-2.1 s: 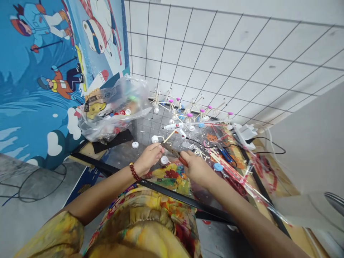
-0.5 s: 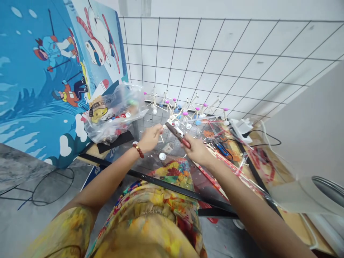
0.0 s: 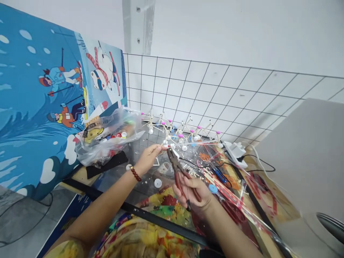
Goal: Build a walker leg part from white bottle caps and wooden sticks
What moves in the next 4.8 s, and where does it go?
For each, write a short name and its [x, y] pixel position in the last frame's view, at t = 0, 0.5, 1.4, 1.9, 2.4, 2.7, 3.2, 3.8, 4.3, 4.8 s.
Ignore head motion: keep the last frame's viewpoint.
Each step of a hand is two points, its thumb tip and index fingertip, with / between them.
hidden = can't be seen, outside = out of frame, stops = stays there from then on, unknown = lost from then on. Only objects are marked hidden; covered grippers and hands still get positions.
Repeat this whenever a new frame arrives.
red-handled pliers: [181, 174] [175, 173] [182, 158] [190, 158] [181, 163] [174, 168] [176, 164] [176, 176] [183, 166] [184, 164]
pair of short wooden sticks: [164, 148] [140, 133] [169, 166] [169, 169] [169, 166] [168, 166] [170, 164] [170, 169] [171, 172] [176, 178]
left hand: [162, 147]/[166, 151] [143, 134]/[146, 137] [174, 167]/[172, 171] [172, 167]/[173, 171] [169, 164]/[172, 165] [170, 165]/[169, 165] [175, 165]/[175, 167] [176, 172]/[172, 176] [179, 174]/[177, 179] [181, 179]/[181, 186]
right hand: [185, 178]/[180, 183] [176, 181]/[178, 185] [177, 165]/[176, 163] [182, 165]/[182, 165] [176, 170]/[176, 169] [172, 174]/[171, 174] [174, 173]/[173, 176] [175, 182]/[176, 184] [179, 174]/[179, 176] [178, 174]/[177, 173]

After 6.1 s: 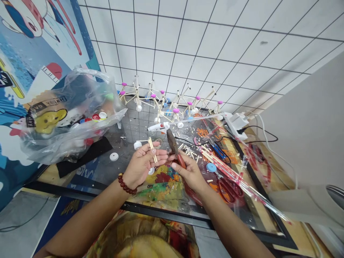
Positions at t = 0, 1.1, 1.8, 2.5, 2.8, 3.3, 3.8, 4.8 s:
red-handled pliers: [176, 150] [170, 156] [169, 157] [168, 159] [166, 161] [168, 163] [171, 161] [176, 151]
pair of short wooden sticks: [153, 150] [151, 144] [150, 146] [148, 146] [144, 147] [146, 149] [150, 149] [160, 146]
left hand: [160, 150]/[160, 146] [155, 148]/[159, 145] [151, 149]/[157, 149] [151, 148]/[150, 157] [148, 148]/[150, 156] [152, 151]/[152, 158] [157, 150]/[157, 158] [158, 145]/[160, 153]
right hand: [171, 164]/[168, 161] [169, 171]/[164, 164] [168, 171]/[164, 165] [168, 170]/[166, 157] [167, 175]/[163, 160] [173, 177]/[170, 173] [179, 177]/[172, 169] [179, 161]/[176, 151]

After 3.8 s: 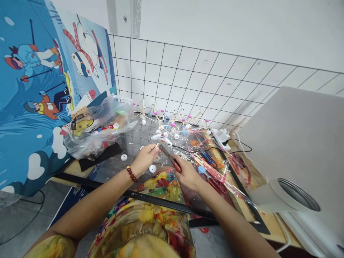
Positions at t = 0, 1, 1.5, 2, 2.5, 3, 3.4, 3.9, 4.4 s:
red-handled pliers: [170, 158] [174, 152] [178, 157] [179, 161] [180, 162] [181, 158] [176, 152] [184, 151] [180, 156]
pair of short wooden sticks: [156, 146] [164, 142] [161, 142] [162, 147] [164, 150] [165, 149] [162, 143] [162, 138] [162, 146]
left hand: [161, 147]/[161, 153] [162, 141]/[164, 146] [162, 144]/[159, 153] [160, 148]/[162, 153] [160, 151]/[161, 157] [159, 152]/[162, 154] [160, 148]/[161, 149] [162, 141]/[164, 145] [165, 148]/[160, 154]
right hand: [176, 170]/[171, 164] [176, 160]/[174, 153] [184, 175]/[176, 155] [187, 176]/[176, 158] [190, 175]/[178, 161] [187, 167]/[183, 160] [183, 161]/[180, 156] [191, 164]/[186, 155] [188, 167]/[182, 155]

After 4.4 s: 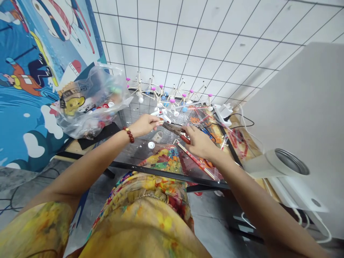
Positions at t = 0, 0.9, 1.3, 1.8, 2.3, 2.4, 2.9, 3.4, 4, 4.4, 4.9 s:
red-handled pliers: [177, 132] [179, 121] [180, 109] [179, 104] [182, 108] [182, 107] [177, 108] [173, 107] [184, 121] stops
pair of short wooden sticks: [159, 123] [163, 130] [163, 128] [165, 128] [165, 129] [165, 128] [168, 136] [168, 132] [167, 131] [168, 128] [165, 127]
left hand: [162, 124]/[157, 130] [166, 126]/[166, 124] [167, 126]/[166, 124] [170, 126]/[168, 126] [169, 128]/[170, 129] [170, 129]/[170, 130] [172, 133]/[172, 132] [172, 130]/[171, 132] [170, 129]/[170, 129] [171, 128]/[173, 130] [167, 125]/[170, 126]
right hand: [186, 142]/[180, 131] [167, 139]/[176, 127] [168, 135]/[175, 129] [169, 134]/[172, 130] [183, 144]/[186, 140] [185, 145]/[188, 141] [169, 146]/[180, 137] [166, 146]/[177, 137] [177, 158]/[183, 144] [181, 155]/[182, 146] [206, 154]/[213, 156]

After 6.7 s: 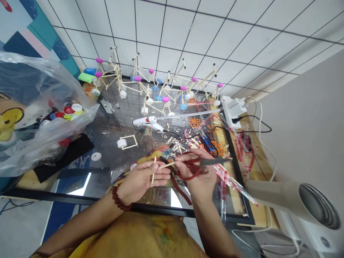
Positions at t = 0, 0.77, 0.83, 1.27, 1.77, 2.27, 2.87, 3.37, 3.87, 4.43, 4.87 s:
pair of short wooden sticks: [158, 168] [156, 170] [156, 171] [154, 176] [153, 170] [153, 164] [149, 165] [151, 166] [148, 168] [150, 172] [150, 175]
red-handled scissors: [198, 163] [179, 164] [179, 163] [174, 161] [172, 173] [170, 185] [175, 172] [165, 175] [161, 175] [161, 182] [160, 185]
left hand: [162, 165]/[166, 166] [162, 166]/[163, 173] [164, 168]/[162, 178] [164, 170]/[162, 184] [153, 164]/[157, 166] [157, 159]/[157, 158] [154, 162]/[155, 158] [152, 168]/[156, 172] [147, 168]/[153, 172] [145, 173]/[149, 183] [146, 176]/[149, 186]
right hand: [176, 162]/[189, 152] [164, 169]/[173, 154] [163, 170]/[171, 153] [159, 171]/[167, 153] unknown

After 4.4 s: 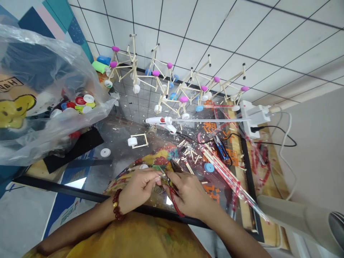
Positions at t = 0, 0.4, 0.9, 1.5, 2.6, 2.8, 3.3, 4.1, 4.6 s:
pair of short wooden sticks: [162, 176] [162, 180] [163, 187] [158, 187] [161, 185] [160, 187] [164, 189] [170, 185] [174, 179]
red-handled scissors: [171, 188] [170, 190] [172, 197] [171, 197] [168, 193] [169, 193] [172, 196] [177, 193] [184, 189]
left hand: [157, 177]/[160, 189] [158, 180]/[159, 191] [160, 186]/[158, 199] [163, 191]/[166, 184] [161, 185]/[158, 197] [162, 185]/[159, 196] [168, 189]/[163, 199] [172, 186]/[168, 197] [168, 177]/[169, 185]
right hand: [168, 185]/[165, 180] [170, 190]/[165, 184] [172, 199]/[169, 195] [169, 194]/[169, 188] [169, 193]/[169, 188] [170, 193]/[171, 191] [174, 197]/[174, 192] [178, 192]/[178, 189] [186, 187]/[186, 184]

